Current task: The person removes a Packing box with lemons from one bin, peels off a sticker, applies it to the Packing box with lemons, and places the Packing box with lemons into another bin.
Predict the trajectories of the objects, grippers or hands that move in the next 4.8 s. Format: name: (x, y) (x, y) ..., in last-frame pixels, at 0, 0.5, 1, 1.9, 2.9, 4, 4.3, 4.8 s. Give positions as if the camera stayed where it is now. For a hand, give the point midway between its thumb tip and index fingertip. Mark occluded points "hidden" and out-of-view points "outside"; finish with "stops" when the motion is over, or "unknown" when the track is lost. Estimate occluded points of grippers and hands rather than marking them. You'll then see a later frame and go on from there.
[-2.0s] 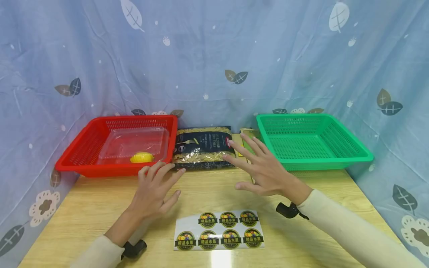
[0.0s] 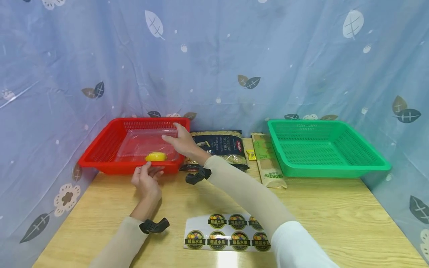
clear plastic box with a lemon: (148, 146) (148, 146) (143, 145) (140, 145) (140, 139) (161, 135) (171, 132) (188, 136)
right hand: (167, 130) (164, 135) (165, 138) (159, 142) (163, 133) (192, 122) (205, 122) (224, 126)

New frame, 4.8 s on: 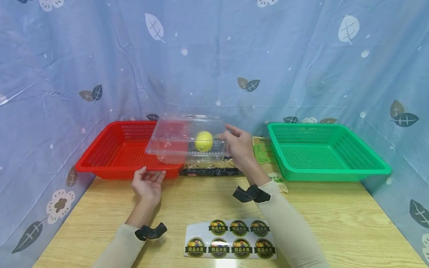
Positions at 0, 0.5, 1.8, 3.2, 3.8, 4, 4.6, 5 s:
clear plastic box with a lemon: (187, 139) (207, 150) (220, 175) (222, 188) stops
left hand: (147, 169) (148, 168) (148, 169) (155, 175) (169, 196) (173, 206) (197, 239) (203, 242)
right hand: (224, 130) (242, 140) (253, 169) (255, 174) (245, 195) (239, 208) (223, 242) (221, 238)

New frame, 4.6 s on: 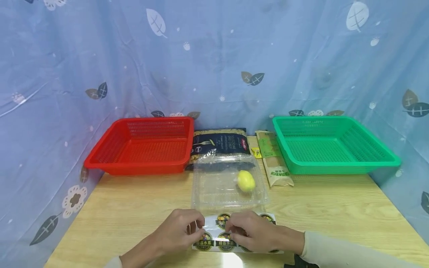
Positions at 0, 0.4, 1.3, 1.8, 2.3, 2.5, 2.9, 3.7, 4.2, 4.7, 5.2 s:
round black and gold fruit sticker: (223, 221) (223, 221) (224, 228) (223, 227) (223, 226) (223, 227) (223, 229) (224, 218) (227, 206) (227, 187) (229, 175)
left hand: (204, 232) (209, 235) (210, 236) (210, 237) (211, 237) (211, 237) (210, 236) (204, 233) (212, 220) (212, 193) (219, 177)
right hand: (229, 236) (227, 232) (225, 228) (225, 226) (226, 228) (226, 229) (227, 227) (231, 219) (231, 205) (232, 185) (233, 171)

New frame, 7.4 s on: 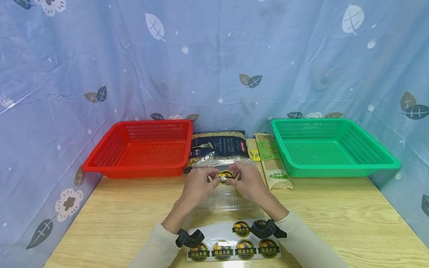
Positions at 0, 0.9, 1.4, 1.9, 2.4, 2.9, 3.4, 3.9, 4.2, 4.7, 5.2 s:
clear plastic box with a lemon: (225, 186) (225, 186) (225, 186) (225, 186) (225, 186) (225, 186) (225, 186) (225, 186) (227, 185) (230, 183) (233, 183)
left hand: (221, 177) (220, 178) (219, 178) (213, 174) (198, 177) (189, 181) (191, 181) (197, 183) (198, 186) (201, 186) (204, 184)
right hand: (228, 178) (226, 180) (226, 177) (229, 171) (243, 161) (288, 147) (346, 149) (370, 164) (367, 168) (366, 167) (368, 171)

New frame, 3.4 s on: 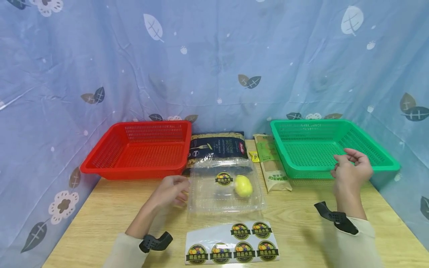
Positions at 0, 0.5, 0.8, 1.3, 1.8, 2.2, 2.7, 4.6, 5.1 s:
clear plastic box with a lemon: (225, 187) (225, 187) (226, 187) (229, 186) (232, 185) (234, 178) (242, 163) (315, 133) (323, 134)
round black and gold fruit sticker: (224, 179) (224, 179) (224, 179) (227, 178) (230, 177) (232, 170) (240, 155) (309, 120) (317, 123)
left hand: (190, 182) (196, 185) (197, 187) (200, 187) (203, 186) (203, 178) (212, 165) (282, 131) (296, 130)
right hand: (346, 152) (369, 166) (366, 170) (365, 168) (367, 173) (365, 172) (363, 172) unknown

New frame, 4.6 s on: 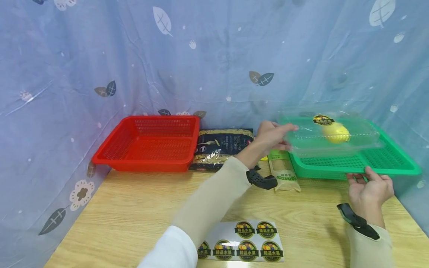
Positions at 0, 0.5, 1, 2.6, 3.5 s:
clear plastic box with a lemon: (328, 134) (338, 136) (335, 144) (330, 149) (330, 149)
round black and gold fruit sticker: (323, 120) (332, 123) (335, 136) (328, 145) (328, 145)
left hand: (292, 131) (308, 130) (314, 143) (306, 153) (258, 146)

